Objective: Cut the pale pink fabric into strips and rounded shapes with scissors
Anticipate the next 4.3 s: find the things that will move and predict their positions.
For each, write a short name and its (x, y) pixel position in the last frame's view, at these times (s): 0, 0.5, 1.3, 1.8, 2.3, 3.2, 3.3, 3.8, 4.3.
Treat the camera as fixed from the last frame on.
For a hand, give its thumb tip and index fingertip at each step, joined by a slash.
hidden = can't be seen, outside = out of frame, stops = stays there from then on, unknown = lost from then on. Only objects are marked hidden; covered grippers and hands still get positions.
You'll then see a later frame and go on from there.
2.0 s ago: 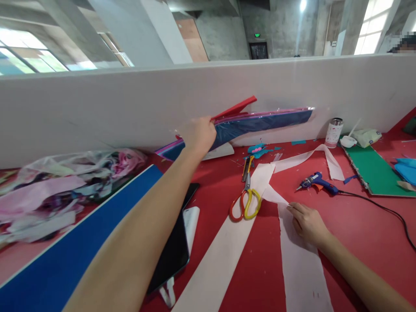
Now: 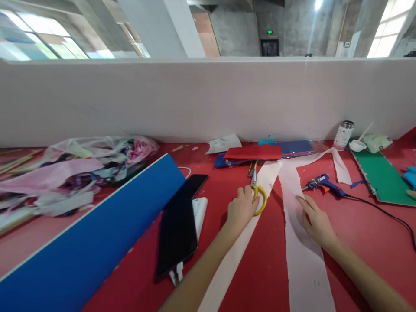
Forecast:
red and yellow handled scissors: (255, 189) (253, 193) (260, 194) (261, 194) (266, 202) (275, 211) stops
wide pale pink fabric strip: (302, 234) (304, 242) (306, 234) (308, 233) (309, 235) (309, 239) stops
left hand: (258, 196)/(250, 195) (254, 198)/(248, 194) (266, 199)/(261, 192) (265, 205)/(267, 203) (268, 211)/(272, 204) (270, 218)/(279, 200) stops
right hand: (306, 214)/(295, 199) (306, 215)/(296, 200) (312, 208)/(306, 193) (317, 208)/(311, 190) (321, 213)/(313, 198) (322, 220)/(320, 209) (321, 220)/(320, 208) (322, 221)/(320, 208) (321, 224)/(316, 213)

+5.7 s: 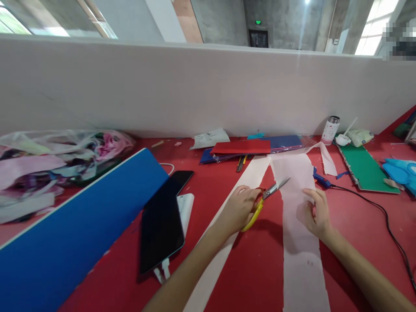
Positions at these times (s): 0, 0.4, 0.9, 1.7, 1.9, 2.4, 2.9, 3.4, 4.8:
red and yellow handled scissors: (261, 200) (260, 199) (259, 197) (258, 191) (258, 191) (255, 192) (253, 191) (252, 193) (252, 195)
wide pale pink fabric strip: (300, 225) (295, 227) (302, 227) (302, 228) (305, 229) (312, 232) (311, 234) (313, 237) (316, 240)
left hand: (256, 202)/(263, 196) (254, 200)/(260, 196) (254, 198)/(259, 193) (256, 193)/(260, 185) (253, 193)/(260, 187) (252, 193)/(256, 189) (244, 195)/(253, 186) (246, 196)/(252, 187) (248, 199)/(250, 191)
right hand: (310, 204)/(304, 191) (312, 196)/(309, 182) (299, 161)/(296, 151) (294, 156)/(291, 158) (296, 156)/(293, 157) (292, 158)/(290, 160) (287, 165)/(284, 168) (282, 170)/(276, 172) (278, 174)/(273, 175)

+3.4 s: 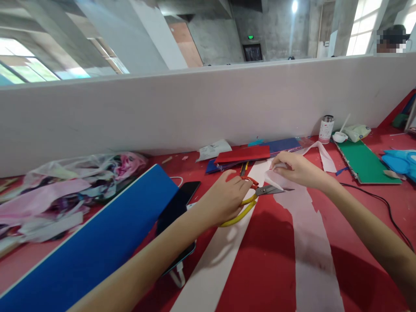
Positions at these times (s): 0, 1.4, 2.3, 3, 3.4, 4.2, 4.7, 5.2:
red and yellow handled scissors: (254, 195) (253, 197) (256, 195) (259, 195) (259, 193) (258, 192) (264, 190) (265, 192)
wide pale pink fabric strip: (310, 229) (314, 231) (309, 228) (315, 228) (320, 228) (317, 227) (322, 227) (323, 227)
left hand: (248, 198)/(253, 189) (250, 201)/(251, 193) (256, 198)/(254, 193) (261, 197)/(255, 197) (263, 194)/(258, 188) (257, 192)/(255, 189) (264, 188)/(261, 182) (265, 189)/(263, 181)
right hand: (277, 169)/(271, 172) (274, 174)/(268, 175) (280, 166)/(276, 168) (282, 167)/(278, 170) (281, 173)/(277, 176) (294, 176)/(301, 177) stops

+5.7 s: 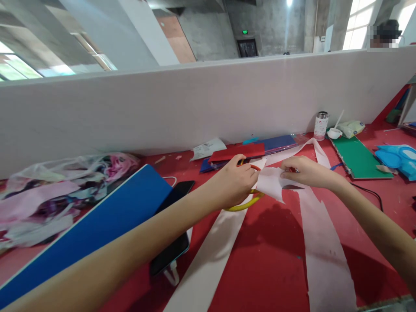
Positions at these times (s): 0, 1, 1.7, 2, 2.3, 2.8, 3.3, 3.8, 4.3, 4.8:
red and yellow handled scissors: (255, 191) (248, 184) (250, 183) (249, 184) stops
wide pale pink fabric strip: (318, 224) (307, 223) (307, 223) (308, 224) (310, 226) (305, 223) stops
left hand: (261, 184)/(252, 183) (239, 184)/(242, 181) (243, 183)/(247, 177) (244, 183)/(245, 179) (240, 182)/(244, 180) (235, 178)/(239, 180) (233, 177)/(238, 175) (232, 176)/(240, 175) unknown
right hand: (284, 173)/(292, 177) (288, 178)/(288, 182) (280, 175)/(281, 181) (277, 174)/(278, 181) (275, 176)/(274, 182) (281, 181)/(284, 179) (282, 173)/(282, 176) (286, 173)/(279, 176) (284, 171)/(279, 175) (282, 168)/(282, 174)

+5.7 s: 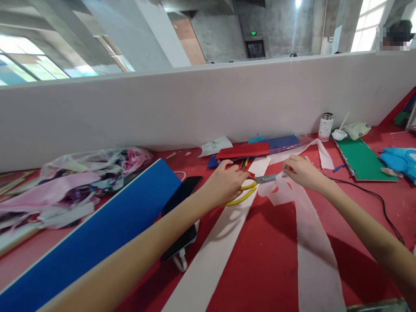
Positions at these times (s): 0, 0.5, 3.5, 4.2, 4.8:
left hand: (240, 184)/(251, 177) (243, 184)/(253, 178) (240, 177)/(246, 177) stops

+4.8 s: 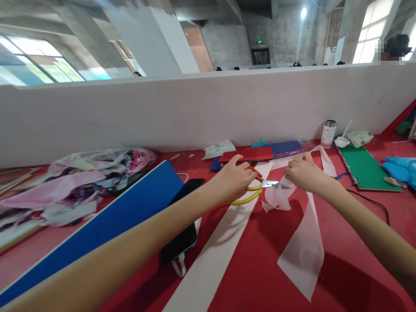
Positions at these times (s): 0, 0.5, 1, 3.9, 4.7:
red and yellow handled scissors: (259, 185) (262, 185) (266, 187) (237, 195) (237, 195)
wide pale pink fabric strip: (308, 222) (308, 223) (309, 222) (326, 226) (318, 231)
left hand: (246, 179)/(254, 179) (249, 180)/(257, 180) (254, 180)/(264, 180) (275, 204)/(274, 205) (264, 199)/(269, 197)

